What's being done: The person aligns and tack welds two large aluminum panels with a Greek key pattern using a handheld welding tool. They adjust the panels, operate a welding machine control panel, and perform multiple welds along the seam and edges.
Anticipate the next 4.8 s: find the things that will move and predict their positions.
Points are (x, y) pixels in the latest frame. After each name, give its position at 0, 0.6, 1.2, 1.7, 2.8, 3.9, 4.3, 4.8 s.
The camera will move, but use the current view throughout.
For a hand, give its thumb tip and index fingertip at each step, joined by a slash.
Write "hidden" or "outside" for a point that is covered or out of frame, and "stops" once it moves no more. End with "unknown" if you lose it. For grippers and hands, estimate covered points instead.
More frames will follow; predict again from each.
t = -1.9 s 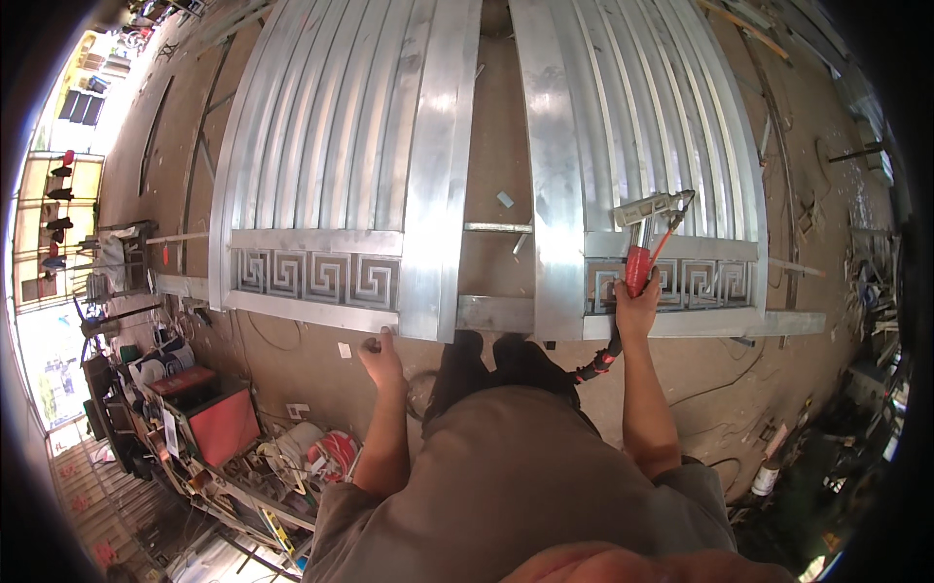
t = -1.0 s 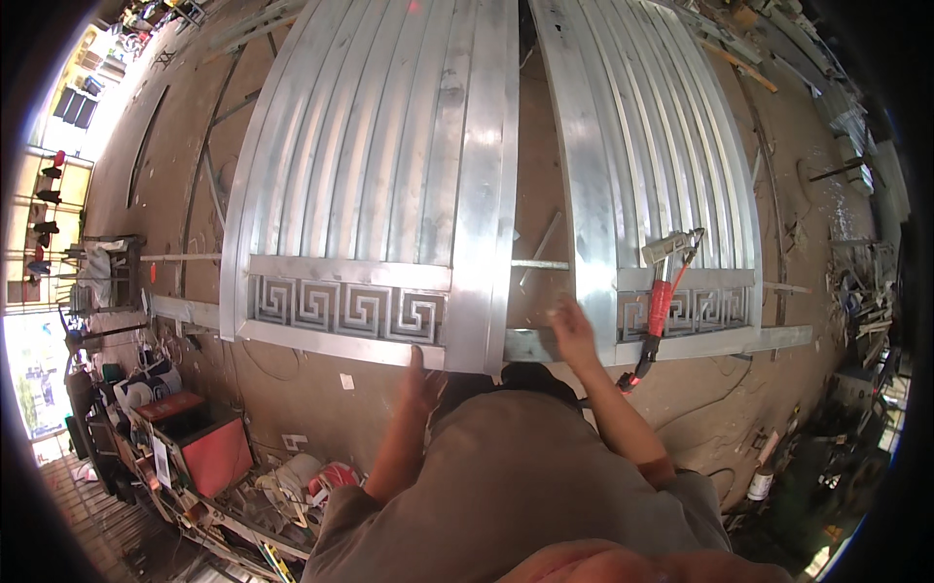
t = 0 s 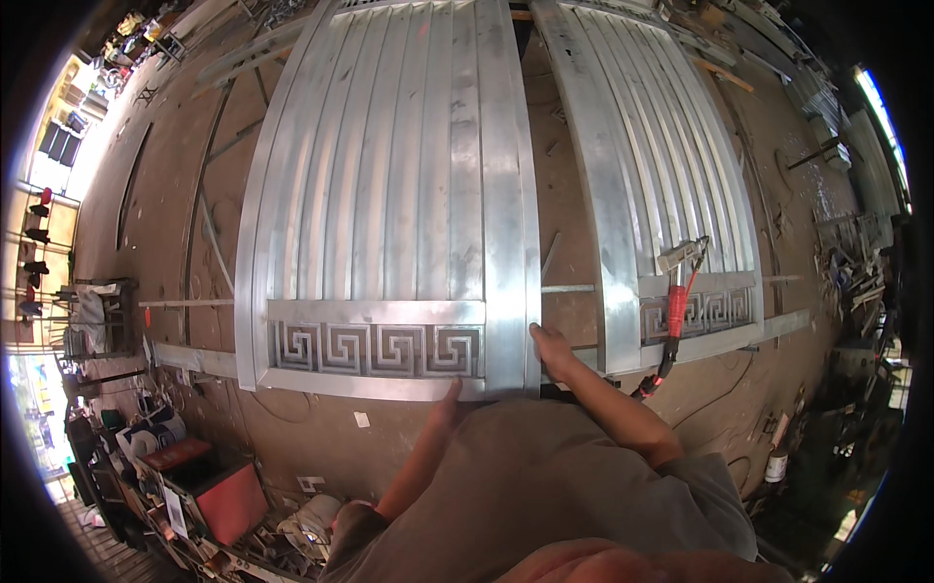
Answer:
handheld welding gun with red handle: (680, 273) (680, 273) (680, 267) (680, 265) (679, 393) (636, 355) (660, 314) (645, 298)
left hand: (456, 376)/(481, 389) (451, 380)/(460, 385) (446, 388)/(443, 397) (537, 363)/(532, 329) (538, 336)/(547, 309) (453, 279)/(446, 252) stops
right hand: (532, 325)/(532, 328) (631, 297)/(649, 283) (662, 294)/(679, 275) (661, 288)/(683, 265) (659, 391)/(658, 394) (625, 368)/(650, 350) (651, 324)/(682, 306) (632, 314)/(667, 296)

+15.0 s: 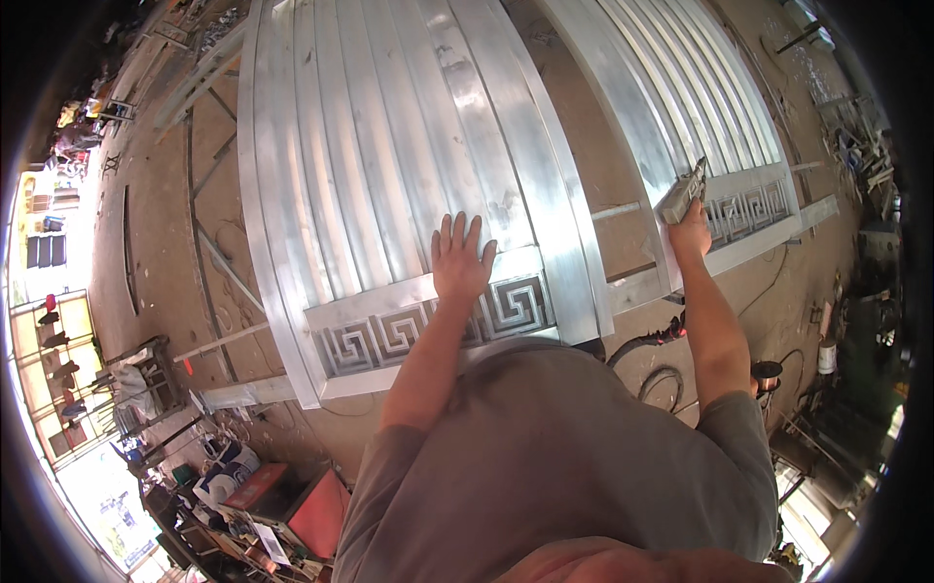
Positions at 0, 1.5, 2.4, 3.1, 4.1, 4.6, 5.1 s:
aluminum gate panel with Greek key pattern: (409, 154) (409, 154) (409, 154) (409, 154) (440, 221) (421, 201) (346, 200)
left hand: (492, 244)/(476, 217) (493, 245)/(476, 218) (493, 245)/(476, 218) (487, 250)/(473, 223) (405, 365)/(416, 353) (418, 396)/(391, 391) (407, 387)/(386, 391)
right hand: (665, 217)/(693, 198) (665, 218)/(695, 200) (669, 215)/(694, 198) (670, 223)/(696, 198) (590, 250)/(577, 253) (605, 266)/(597, 251) (592, 328)/(564, 254)

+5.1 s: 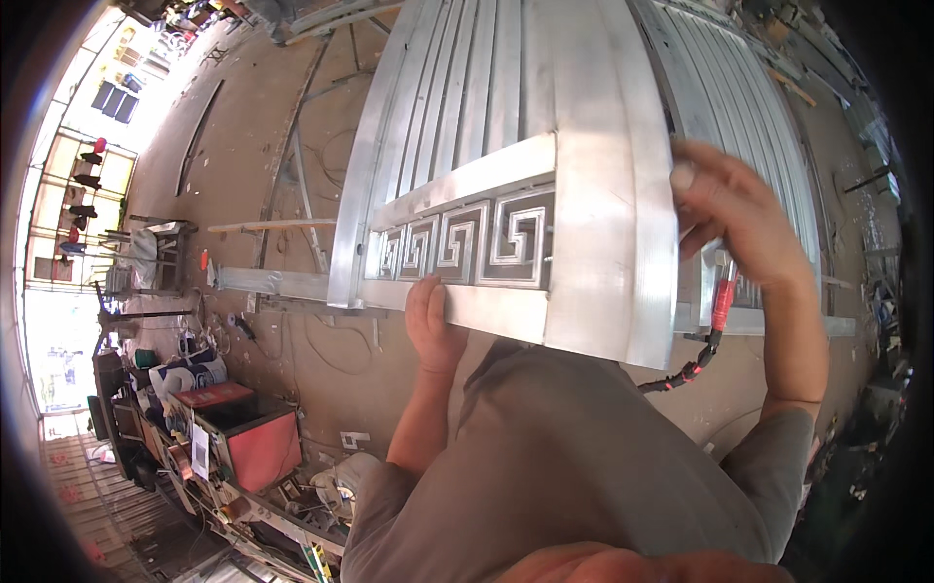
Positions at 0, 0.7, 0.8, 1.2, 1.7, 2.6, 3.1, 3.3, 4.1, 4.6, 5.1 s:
aluminum gate panel with Greek key pattern: (489, 117) (325, 95) (325, 93) (330, 90) (372, 83) (491, 94) (530, 82) (518, 87) (505, 145) (519, 164) (528, 167)
left hand: (454, 301)/(440, 286) (369, 265)/(316, 255) (368, 258)/(309, 247) (392, 260)/(326, 251) (422, 281)/(381, 267) (538, 295)/(502, 260) (556, 297)/(531, 264) (536, 303)/(517, 278) (443, 300)/(440, 285) (447, 314)/(455, 302) (453, 311)/(465, 309)
right hand: (679, 167)/(659, 155) (428, 266)/(431, 270) (430, 264)/(437, 277) (439, 266)/(435, 284) (461, 277)/(455, 281) (580, 290)/(570, 303) (595, 291)/(585, 297) (618, 292)/(608, 298) (656, 304)/(660, 311) (667, 319)/(659, 326) (670, 321)/(665, 332)

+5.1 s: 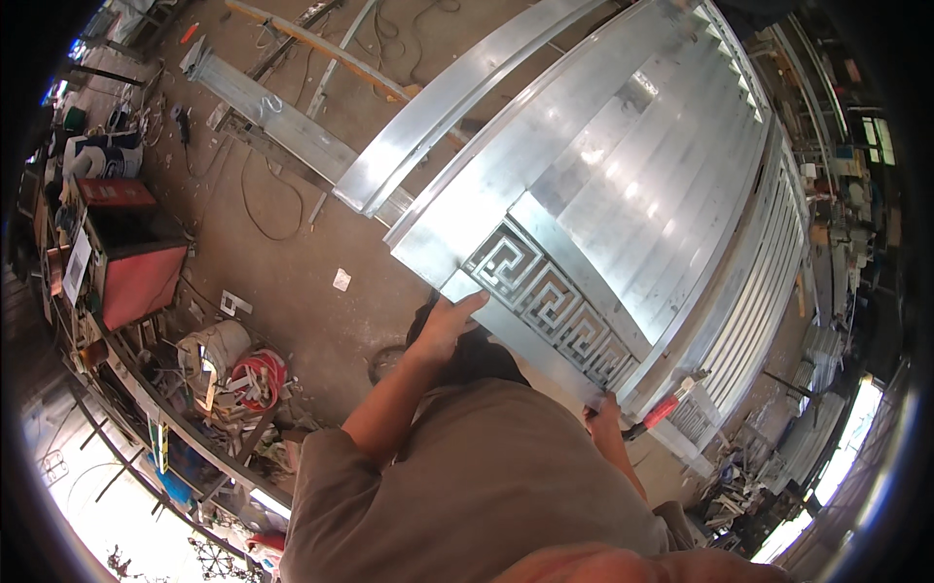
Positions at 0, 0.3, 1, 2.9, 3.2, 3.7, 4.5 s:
handheld welding gun with red handle: (682, 389) (682, 389) (682, 389) (453, 371) (368, 347) (302, 298) (298, 274)
aluminum gate panel with Greek key pattern: (613, 197) (612, 199) (615, 198) (560, 230) stops
long aluminum frame bar: (452, 90) (452, 90) (452, 90) (452, 90) (452, 90) (430, 145) (379, 134)
left hand: (481, 293)/(481, 288) (478, 288)/(473, 291) (460, 286)/(453, 290) (377, 239)/(379, 234) (357, 234)/(354, 204) (407, 172)/(410, 148) (275, 251)/(295, 241)
right hand: (609, 388)/(599, 393) (604, 390)/(600, 395) (591, 394)/(597, 405) (390, 406)/(429, 392) (321, 384)/(373, 371) (251, 335)/(294, 340) (248, 315)/(286, 322)

